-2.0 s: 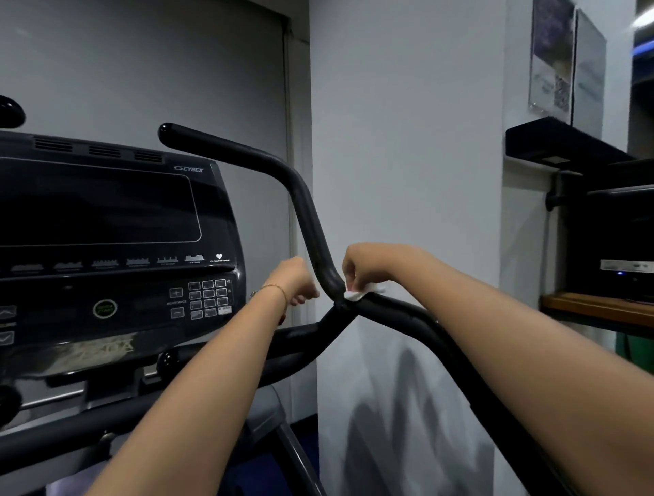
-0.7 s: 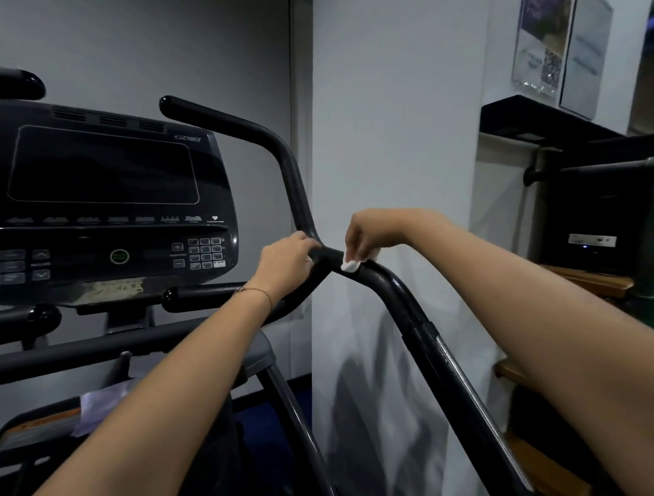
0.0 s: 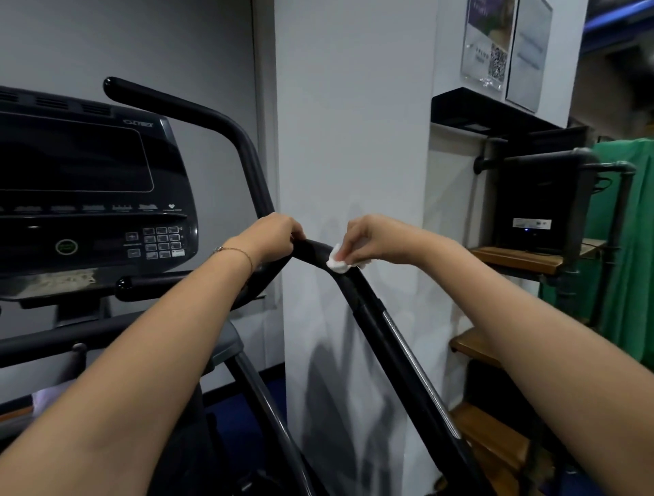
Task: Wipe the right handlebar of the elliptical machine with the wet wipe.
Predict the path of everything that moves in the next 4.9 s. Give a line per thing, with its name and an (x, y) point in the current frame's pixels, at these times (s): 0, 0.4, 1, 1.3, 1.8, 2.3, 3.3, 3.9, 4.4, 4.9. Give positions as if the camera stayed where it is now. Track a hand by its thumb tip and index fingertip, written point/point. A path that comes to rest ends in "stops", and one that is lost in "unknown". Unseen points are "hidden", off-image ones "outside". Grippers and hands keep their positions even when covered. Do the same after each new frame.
white wet wipe: (337, 263) (340, 270) (355, 298) (364, 299) (320, 204) (328, 242) (297, 204) (277, 203) (274, 196) (279, 206)
left hand: (284, 238)/(302, 238) (286, 246)/(301, 249) (329, 249)/(319, 253) (316, 244)/(298, 244) (315, 195)/(315, 201) (311, 234)/(328, 237) (272, 207)/(295, 199) (261, 197)/(271, 200) (260, 192)/(267, 194) (261, 200)/(268, 200)
right hand: (346, 258)/(335, 258) (349, 265)/(340, 264) (359, 294)/(350, 291) (365, 293)/(356, 287) (366, 285)/(366, 241) (367, 301)/(346, 259) (351, 282)/(331, 246) (344, 249)/(346, 284) (347, 249)/(349, 272) (348, 252)/(350, 275)

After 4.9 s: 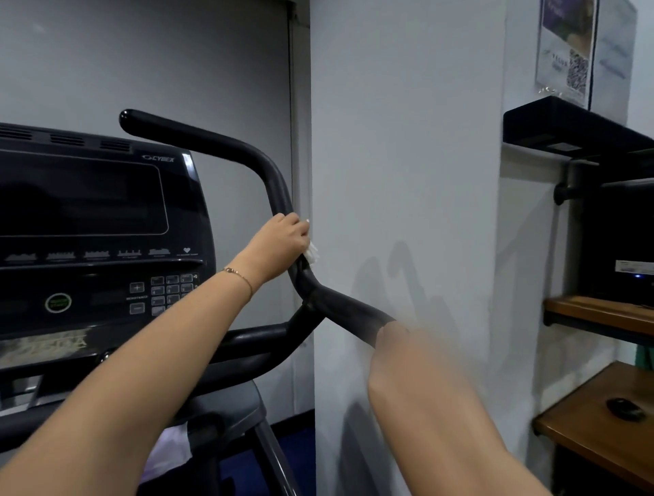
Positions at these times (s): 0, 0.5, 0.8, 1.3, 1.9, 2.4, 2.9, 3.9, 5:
white wet wipe: (311, 248) (316, 275) (317, 317) (357, 343) (386, 372) (410, 340) (474, 337) (433, 372) (460, 449)
left hand: (290, 242)/(298, 242) (296, 276)/(301, 281) (335, 329)/(337, 324) (382, 365)/(389, 359) (397, 386)/(399, 400) (389, 347)/(397, 348) (350, 319)/(374, 303) (339, 341)/(374, 304) (443, 404)/(440, 419)
right hand: (416, 334)/(414, 363) (437, 383)/(410, 380) (433, 382)/(408, 386) (402, 368)/(384, 335) (442, 437)/(432, 391) (455, 421)/(445, 387) (470, 349)/(471, 315) (433, 371)/(432, 370) (466, 464)/(466, 464)

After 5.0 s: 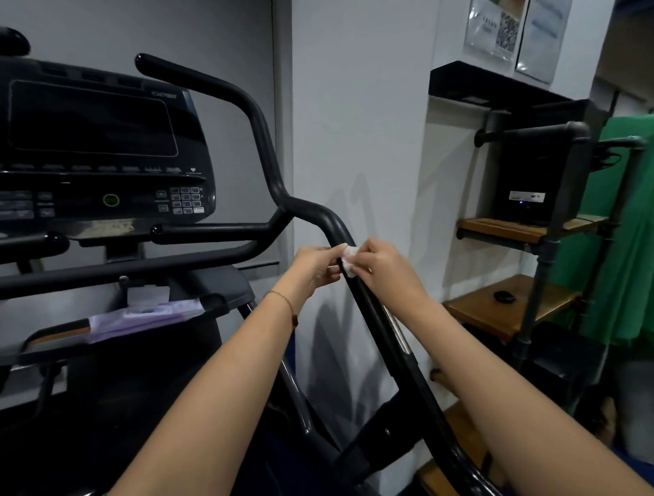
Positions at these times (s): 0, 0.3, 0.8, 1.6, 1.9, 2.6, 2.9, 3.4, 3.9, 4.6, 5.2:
white wet wipe: (349, 261) (367, 294) (359, 286) (389, 344) (358, 282) (358, 248) (369, 271) (397, 334) (391, 353) (373, 352) (332, 263)
left hand: (348, 247)/(346, 255) (355, 252)/(352, 258) (351, 251)/(349, 257) (352, 252)/(349, 256) (351, 252)/(352, 258) (352, 255)/(349, 253) (350, 259)/(347, 251) (352, 261)/(347, 253) (350, 253)/(347, 250) (340, 355)/(352, 350) (333, 262)/(334, 264)
right hand: (351, 266)/(353, 268) (373, 302)/(370, 300) (361, 288)/(356, 283) (393, 356)/(384, 347) (368, 295)/(356, 292) (363, 253)/(356, 244) (376, 277)/(371, 275) (402, 338)/(393, 329) (399, 375)/(392, 375) (375, 351)/(374, 343) (368, 284)/(357, 265)

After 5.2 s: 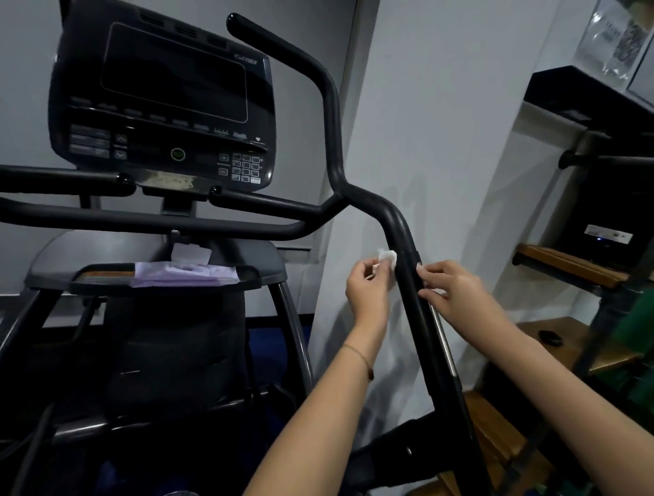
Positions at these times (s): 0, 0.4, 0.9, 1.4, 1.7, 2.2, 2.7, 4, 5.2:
white wet wipe: (386, 261) (401, 277) (411, 309) (407, 288) (432, 331) (439, 315) (438, 282) (499, 426) (462, 428)
left hand: (388, 259)/(388, 261) (401, 281)/(401, 282) (410, 308)/(411, 313) (405, 291)/(405, 293) (429, 331)/(432, 333) (425, 326)/(430, 323) (426, 271)/(432, 272) (448, 356)/(400, 335) (444, 354)/(418, 345)
right hand: (422, 291)/(413, 268) (422, 290)/(413, 270) (421, 290)/(412, 272) (431, 277)/(415, 271) (432, 281)/(417, 275) (448, 383)/(461, 389) (436, 384)/(469, 394) (509, 418)/(508, 408) (468, 427)/(459, 418)

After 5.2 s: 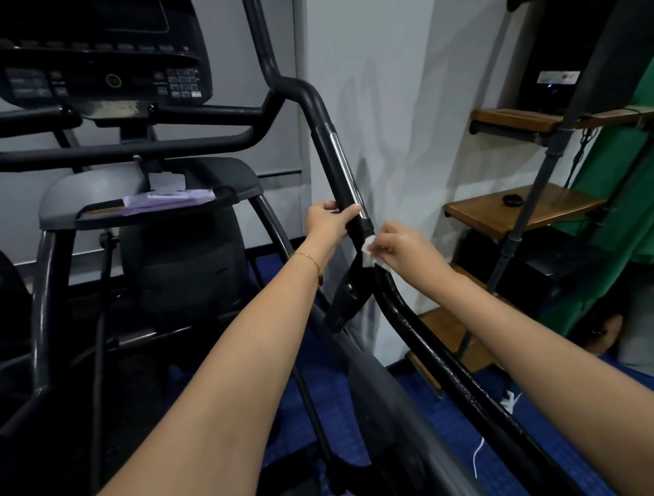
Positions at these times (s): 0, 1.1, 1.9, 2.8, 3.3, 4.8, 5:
white wet wipe: (370, 253) (372, 281) (394, 312) (383, 262) (401, 299) (462, 374) (453, 366)
left hand: (359, 205)/(342, 205) (361, 221)/(341, 210) (365, 222)/(353, 217) (366, 224)/(352, 216) (367, 228)/(354, 220) (406, 308)/(396, 306) (405, 306)/(398, 306)
right hand: (373, 250)/(370, 247) (385, 291)/(377, 289) (393, 311)/(384, 308) (386, 257)/(373, 255) (407, 296)/(398, 297) (464, 372)/(447, 370) (456, 364)/(441, 365)

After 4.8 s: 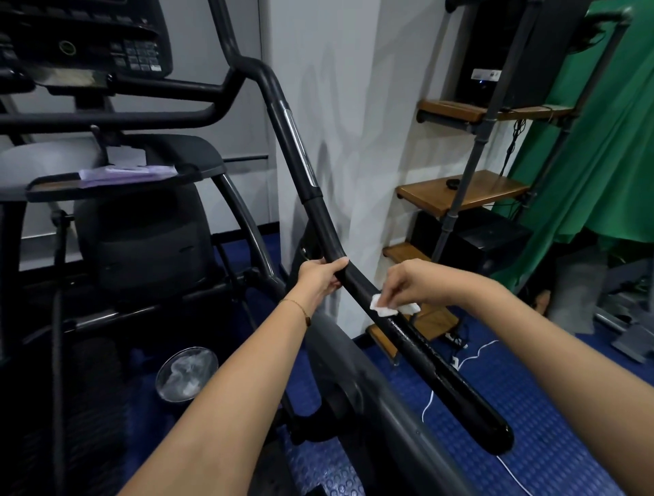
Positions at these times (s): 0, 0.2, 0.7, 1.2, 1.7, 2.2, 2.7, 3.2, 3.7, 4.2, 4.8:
white wet wipe: (386, 306) (379, 300) (379, 306) (382, 309) (383, 309) (398, 326) (405, 331) (410, 328) (432, 352) (429, 354) (455, 376)
left hand: (349, 263)/(342, 263) (348, 262)/(343, 263) (347, 262)/(344, 264) (347, 262)/(343, 263) (345, 261)/(341, 263) (371, 286)/(366, 292) (370, 287)/(364, 294) (369, 286)/(366, 294) (370, 288)/(367, 294) (390, 308)/(385, 309) (392, 311)/(387, 312)
right hand: (388, 304)/(375, 304) (382, 299)/(370, 300) (381, 303)/(369, 305) (380, 304)/(370, 305) (388, 309)/(374, 307) (400, 324)/(388, 323) (407, 330)/(396, 331) (412, 329)/(400, 331) (431, 350)/(420, 354) (427, 356)/(416, 358) (455, 377)/(442, 380)

